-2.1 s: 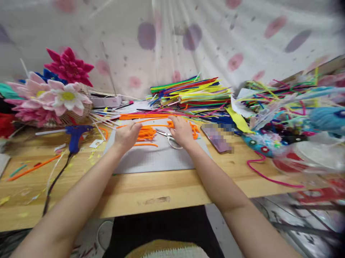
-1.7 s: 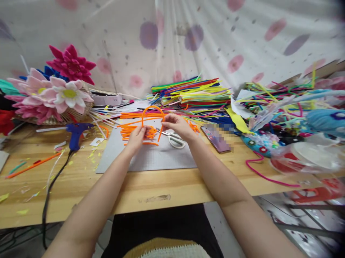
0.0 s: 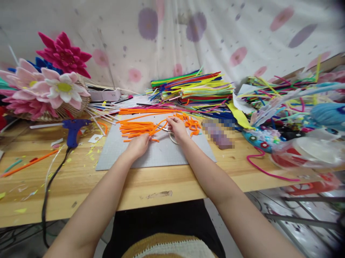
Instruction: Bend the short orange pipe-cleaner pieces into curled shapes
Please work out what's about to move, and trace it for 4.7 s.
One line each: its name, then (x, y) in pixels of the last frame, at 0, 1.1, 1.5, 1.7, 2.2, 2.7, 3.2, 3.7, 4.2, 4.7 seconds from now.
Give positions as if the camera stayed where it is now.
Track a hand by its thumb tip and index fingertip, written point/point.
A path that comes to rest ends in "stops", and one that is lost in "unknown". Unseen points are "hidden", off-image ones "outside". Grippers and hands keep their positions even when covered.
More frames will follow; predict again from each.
white-handled scissors: (173, 136) (177, 128) (171, 132) (169, 131) (172, 127) (173, 127) (177, 126) (190, 109) (193, 112) (193, 112)
long orange pipe cleaner: (161, 125) (145, 123) (148, 125) (152, 126) (159, 127) (160, 126) hidden hidden hidden hidden
left hand: (150, 137)/(150, 141) (140, 133)/(140, 135) (142, 134)/(141, 136) (145, 135)/(144, 137) (150, 137)/(151, 140) (151, 137)/(152, 140) (131, 127)/(133, 128) (133, 133)/(136, 124) (145, 141)/(148, 130) (146, 139)/(147, 130)
right hand: (168, 117)/(170, 120) (176, 124)/(172, 133) (178, 119)/(165, 139) (175, 119)/(162, 137) (183, 116)/(166, 128) (171, 123)/(170, 129) (173, 128)/(172, 128) (191, 112)/(193, 112) (167, 119)/(177, 124) (166, 123)/(175, 128)

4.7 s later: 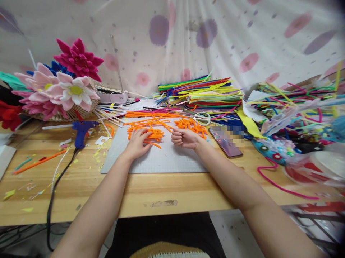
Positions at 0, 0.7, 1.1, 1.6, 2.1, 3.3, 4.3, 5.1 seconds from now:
left hand: (152, 143)/(153, 134) (166, 138)/(164, 138) (166, 137)/(164, 138) (164, 137)/(163, 138) (170, 141)/(169, 143) (149, 134)/(146, 131) (153, 131)/(152, 133) (149, 127)/(148, 128)
right hand: (173, 128)/(182, 134) (164, 131)/(167, 137) (164, 131)/(167, 137) (164, 130)/(167, 137) (167, 128)/(170, 135) (170, 126)/(168, 123) (161, 121)/(159, 114) (162, 120)/(157, 113)

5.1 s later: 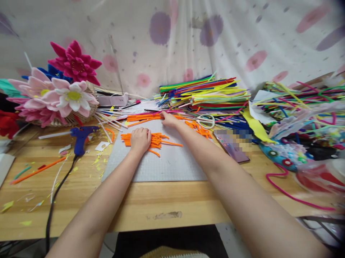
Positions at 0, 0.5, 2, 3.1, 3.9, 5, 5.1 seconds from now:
short orange pipe-cleaner piece: (171, 144) (169, 146) (175, 146) (177, 147) (179, 148) (164, 161) (164, 161)
left hand: (150, 131)/(150, 132) (156, 145)/(152, 130) (171, 144)/(172, 143) (172, 147)/(173, 148) (176, 149)/(175, 150) (145, 135)/(146, 134) (144, 134)/(147, 133)
right hand: (164, 123)/(159, 116) (170, 139)/(168, 137) (171, 136)/(173, 134) (174, 136)/(172, 139) (174, 136)/(177, 137) (170, 137)/(169, 139) (170, 137)/(169, 137)

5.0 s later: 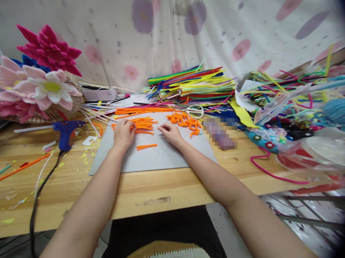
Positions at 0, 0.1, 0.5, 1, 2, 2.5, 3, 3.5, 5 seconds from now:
short orange pipe-cleaner piece: hidden hidden (150, 128) (151, 122) (155, 127) (159, 129) (161, 130) (162, 133) (148, 140)
left hand: (134, 128)/(135, 127) (133, 126)/(136, 126) (144, 127)/(146, 128) (142, 124)/(143, 122) (160, 135)/(160, 136) (159, 138)/(160, 138) (161, 140)/(162, 139) (162, 142)/(165, 140) (137, 131)/(138, 131)
right hand: (159, 128)/(159, 130) (158, 127)/(158, 128) (155, 132)/(154, 128) (160, 123)/(161, 126) (155, 129)/(158, 131) (160, 122)/(156, 126) (161, 123)/(162, 128) (162, 124)/(166, 126) (152, 135)/(154, 135)

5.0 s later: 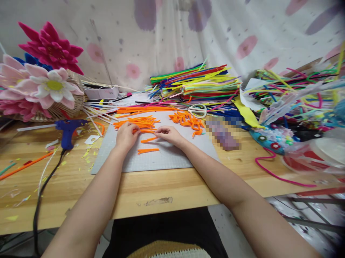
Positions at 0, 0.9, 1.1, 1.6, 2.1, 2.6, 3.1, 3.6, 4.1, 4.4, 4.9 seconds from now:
short orange pipe-cleaner piece: (149, 140) (151, 146) stops
short orange pipe-cleaner piece: (144, 131) (158, 126) (157, 126) (157, 126) (160, 127) (162, 129) (162, 131) (149, 135) (155, 144) stops
short orange pipe-cleaner piece: hidden hidden hidden hidden hidden hidden hidden hidden (153, 129) (155, 122) (157, 125)
left hand: (139, 130)/(139, 130) (157, 129)/(160, 129) (158, 131)/(161, 132) (159, 133)/(161, 132) (158, 135)/(162, 134) (160, 137)/(163, 136) (163, 140)/(166, 138) (136, 133)/(135, 132) (149, 129)/(150, 129) (149, 126)/(149, 126) (159, 132)/(161, 132)
right hand: (154, 134)/(155, 135) (159, 124)/(161, 125) (159, 125)/(162, 126) (158, 125)/(161, 127) (165, 123)/(159, 124) (164, 122)/(163, 125) (162, 122)/(166, 127) (155, 130)/(155, 132) (157, 130)/(158, 132) (162, 123)/(163, 126) (158, 124)/(161, 126)

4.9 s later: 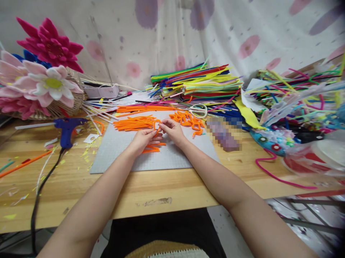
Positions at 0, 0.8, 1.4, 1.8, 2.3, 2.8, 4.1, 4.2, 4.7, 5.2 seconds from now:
short orange pipe-cleaner piece: (157, 125) (163, 127) (164, 129) (164, 127) (151, 138) (153, 138) (153, 138) (153, 138) hidden hidden
short orange pipe-cleaner piece: hidden hidden hidden hidden hidden (138, 125) (157, 123) (155, 120) (160, 121) (160, 123)
left hand: (159, 131)/(161, 131) (160, 136)/(163, 136) (160, 137)/(163, 135) (159, 133)/(161, 134) (138, 131)/(138, 131) (137, 120)/(134, 120) (153, 125)/(156, 124) (148, 124)/(152, 120) (160, 132)/(162, 132) (162, 135)/(163, 136)
right hand: (158, 124)/(161, 126) (166, 122)/(162, 123) (166, 122)/(168, 122) (166, 121)/(170, 123) (157, 131)/(158, 135) (156, 129)/(157, 130) (159, 125)/(159, 127) (161, 123)/(161, 125) (162, 119)/(164, 122) (161, 121)/(164, 123)

